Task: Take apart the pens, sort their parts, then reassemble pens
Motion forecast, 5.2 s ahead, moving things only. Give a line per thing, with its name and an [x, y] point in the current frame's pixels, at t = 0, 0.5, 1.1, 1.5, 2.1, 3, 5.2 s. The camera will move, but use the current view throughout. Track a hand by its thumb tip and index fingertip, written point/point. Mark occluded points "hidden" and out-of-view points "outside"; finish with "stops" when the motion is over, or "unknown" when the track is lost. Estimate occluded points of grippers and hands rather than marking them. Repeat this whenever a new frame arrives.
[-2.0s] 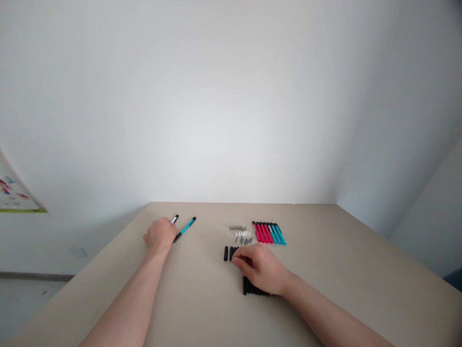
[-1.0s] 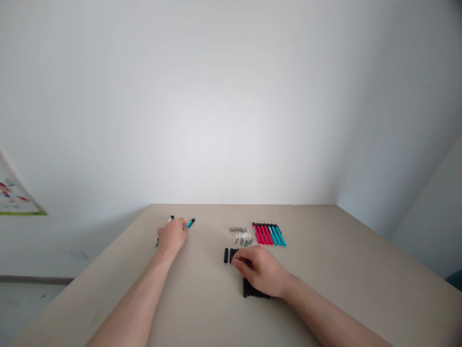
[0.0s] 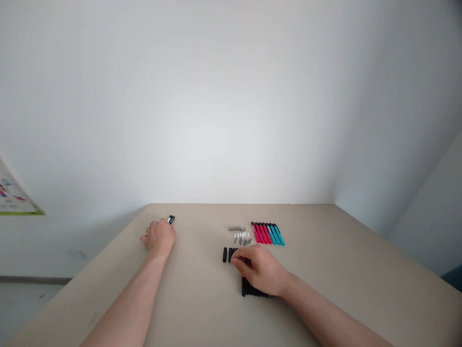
teal pen barrel: [279, 234] [279, 234] [279, 234] [279, 234] [277, 228] [227, 244] [218, 228]
left hand: [169, 226]/[167, 226] [168, 227]/[167, 227] [168, 225]/[166, 224] [167, 227]/[168, 226] [179, 222]/[177, 217] [237, 248]/[237, 248] [217, 231]/[220, 235]
right hand: [236, 261]/[236, 272] [241, 245]/[242, 255] [241, 245]/[241, 255] [251, 233]/[251, 241] [282, 229]/[279, 224] [240, 244]/[235, 243] unknown

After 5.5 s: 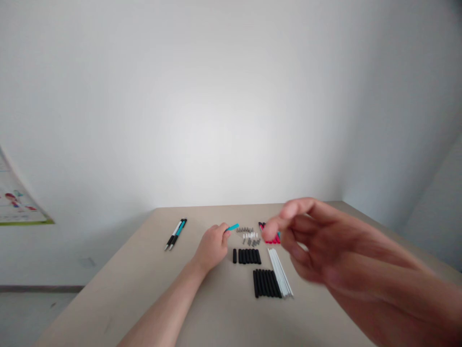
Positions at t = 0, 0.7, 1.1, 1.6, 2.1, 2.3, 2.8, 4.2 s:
teal pen barrel: [232, 228] [238, 236] [240, 237] [239, 236] [243, 236] [244, 237] [240, 233] [238, 233]
left hand: [227, 232]/[230, 237] [233, 238]/[240, 240] [234, 239]/[241, 241] [235, 238]/[242, 241] [239, 238]/[244, 244] [240, 239]/[245, 244] [239, 236]/[242, 240] [236, 237]/[243, 225]
right hand: [299, 262]/[281, 249] [268, 239]/[256, 240] [265, 237]/[255, 240] [255, 235]/[251, 237] [256, 233]/[248, 231] [257, 234]/[247, 231] [262, 232]/[249, 223] [262, 242]/[255, 242]

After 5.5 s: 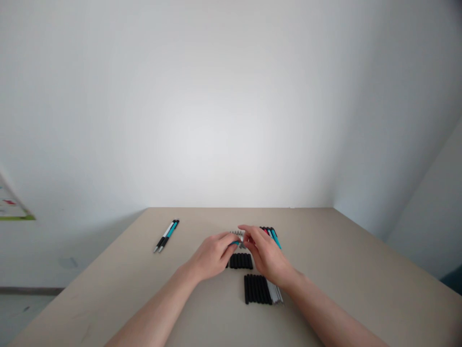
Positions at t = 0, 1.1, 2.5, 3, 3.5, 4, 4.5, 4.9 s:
teal pen barrel: [235, 243] [232, 248] [222, 239] [227, 247] [231, 250] [225, 243] [221, 237] [225, 243]
white ink refill: hidden hidden [275, 277] [278, 279] [267, 275] [262, 281] [246, 245] [246, 248]
left hand: [235, 244]/[243, 245] [239, 251]/[241, 251] [227, 237]/[227, 246] [240, 256]/[234, 251] [243, 251]/[243, 243] [242, 254]/[243, 261] [228, 239]/[228, 242] [233, 246]/[232, 249]
right hand: [251, 243]/[239, 230] [246, 243]/[237, 232] [279, 259]/[275, 259] [280, 260]/[276, 259] [261, 258]/[265, 262] [253, 267]/[253, 270] [258, 246]/[260, 253] [260, 247]/[261, 253]

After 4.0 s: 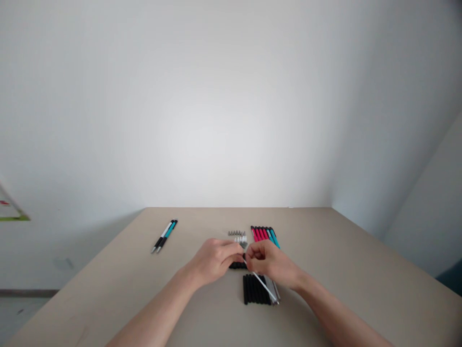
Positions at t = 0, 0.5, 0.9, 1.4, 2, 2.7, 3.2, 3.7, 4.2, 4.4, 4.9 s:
teal pen barrel: [224, 243] [220, 237] [224, 243] [224, 244] [228, 249] [230, 248] [231, 248] [233, 248] [234, 248] hidden hidden
white ink refill: [261, 281] [245, 244] [245, 247] [245, 247] [244, 248] [243, 245] [244, 236] [252, 227] [257, 292] stops
left hand: [241, 254]/[242, 261] [227, 238]/[226, 241] [232, 246]/[231, 249] [233, 246]/[230, 251] [236, 249]/[235, 255] [235, 249]/[234, 253] [229, 239]/[228, 245] [233, 245]/[232, 250] [238, 248]/[240, 247] [241, 251]/[247, 246] [236, 248]/[246, 242]
right hand: [252, 267]/[252, 270] [257, 246]/[259, 253] [259, 247]/[260, 253] [259, 246]/[260, 253] [248, 246]/[246, 250] [251, 241]/[253, 250] [261, 231]/[261, 240] [270, 219]/[266, 226] [236, 254]/[235, 255] [236, 252]/[241, 262] [237, 252]/[243, 265]

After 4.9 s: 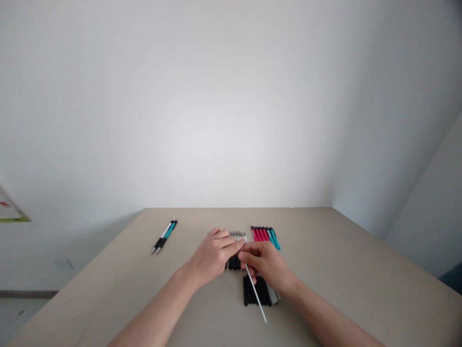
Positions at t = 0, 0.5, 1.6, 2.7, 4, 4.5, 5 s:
white ink refill: [255, 291] [255, 292] [238, 240] [237, 245] [238, 247] [237, 250] [235, 252]
left hand: [236, 249]/[246, 243] [237, 250]/[248, 245] [230, 242]/[231, 250] [228, 246]/[231, 254] [237, 249]/[238, 252] [237, 251]/[239, 255] [237, 254]/[237, 259]
right hand: [237, 252]/[243, 266] [238, 254]/[244, 267] [254, 238]/[248, 241] [250, 243]/[245, 248] [251, 245]/[248, 252] [248, 247]/[246, 256] [249, 249]/[245, 259]

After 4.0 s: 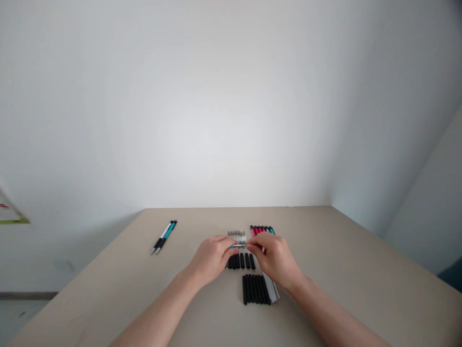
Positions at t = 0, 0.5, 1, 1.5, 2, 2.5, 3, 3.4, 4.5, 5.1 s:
white ink refill: [238, 246] [237, 249] [235, 252] [234, 244] [232, 237] [232, 238] [233, 241] [232, 242] [232, 242] [236, 245]
black pen grip: [248, 261] [248, 261] [248, 261] [248, 261] [248, 261] [248, 261] [248, 258] [245, 263] [249, 239] [253, 235]
left hand: [237, 248]/[238, 251] [236, 250]/[239, 254] [237, 253]/[237, 258] [239, 252]/[236, 261] [231, 239]/[228, 251] [229, 240]/[225, 253] [226, 244]/[226, 255] [227, 244]/[226, 255] [228, 243]/[227, 255] [233, 247]/[229, 260]
right hand: [251, 244]/[248, 251] [248, 246]/[246, 255] [249, 248]/[245, 258] [247, 247]/[252, 262] [254, 247]/[250, 245] [251, 259]/[246, 248] [250, 262]/[246, 253] [247, 274]/[244, 264] [248, 247]/[247, 234] [250, 239]/[250, 233]

